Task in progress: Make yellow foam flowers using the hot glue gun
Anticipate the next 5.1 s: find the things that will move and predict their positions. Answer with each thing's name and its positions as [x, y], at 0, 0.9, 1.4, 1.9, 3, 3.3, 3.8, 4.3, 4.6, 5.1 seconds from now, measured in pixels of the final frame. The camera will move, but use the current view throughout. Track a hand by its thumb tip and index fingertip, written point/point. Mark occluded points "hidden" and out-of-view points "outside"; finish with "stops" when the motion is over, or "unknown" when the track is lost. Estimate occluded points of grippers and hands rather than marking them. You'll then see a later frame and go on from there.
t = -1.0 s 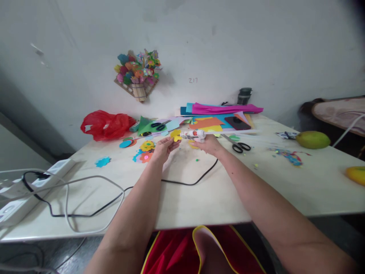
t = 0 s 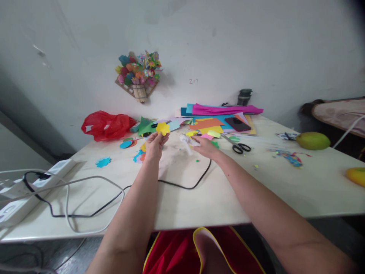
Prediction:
white hot glue gun: [189, 142] [181, 149] [185, 152] stops
yellow foam flower: [163, 129] [174, 133] [177, 135] [182, 138] [189, 141] [189, 141] stops
small green foam circle: [198, 161] [198, 161] hidden hidden [191, 140] stops
left hand: [163, 132]/[161, 133] [173, 136]/[172, 137] [175, 138]/[172, 138] [179, 140]/[178, 140] [187, 144]/[186, 144] stops
right hand: [193, 147]/[189, 139] [191, 149]/[189, 147] [197, 160]/[196, 161] [190, 148]/[189, 146] [190, 140]/[190, 140] [190, 139]/[190, 141] [191, 138]/[192, 142] [187, 142]/[192, 144] [189, 139]/[191, 143] [190, 138]/[194, 143]

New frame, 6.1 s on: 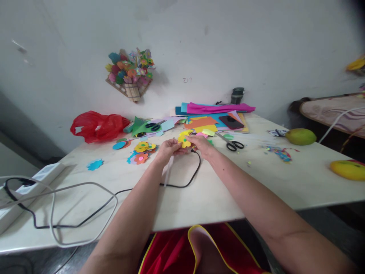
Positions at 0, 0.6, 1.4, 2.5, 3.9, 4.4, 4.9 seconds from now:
right hand: [185, 136]/[187, 142] [183, 141]/[187, 145] [184, 139]/[184, 139] [187, 136]/[185, 136] [190, 134]/[188, 138] [201, 126]/[201, 134] [188, 137]/[195, 139]

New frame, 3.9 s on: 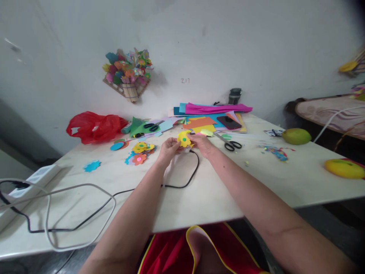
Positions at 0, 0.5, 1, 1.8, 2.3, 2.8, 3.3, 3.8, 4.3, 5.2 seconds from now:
left hand: [183, 141]/[178, 141] [178, 138]/[174, 140] [179, 139]/[176, 140] [178, 139]/[176, 141] [183, 142]/[182, 143] stops
right hand: [188, 134]/[186, 139] [199, 126]/[199, 134] [187, 137]/[193, 139] [192, 143]/[197, 144] [187, 137]/[189, 141] [184, 140]/[186, 142] [186, 138]/[187, 142] stops

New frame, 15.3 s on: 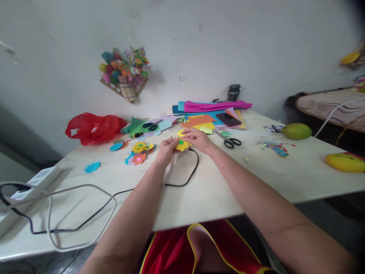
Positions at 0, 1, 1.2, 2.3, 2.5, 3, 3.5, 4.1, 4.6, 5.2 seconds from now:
right hand: [183, 139]/[181, 140] [185, 138]/[180, 140] [185, 138]/[181, 139] [188, 134]/[187, 135] [186, 137]/[184, 137] [185, 139]/[185, 141] [183, 136]/[187, 139] [184, 136]/[190, 141] [189, 141]/[191, 141] [187, 140]/[182, 137]

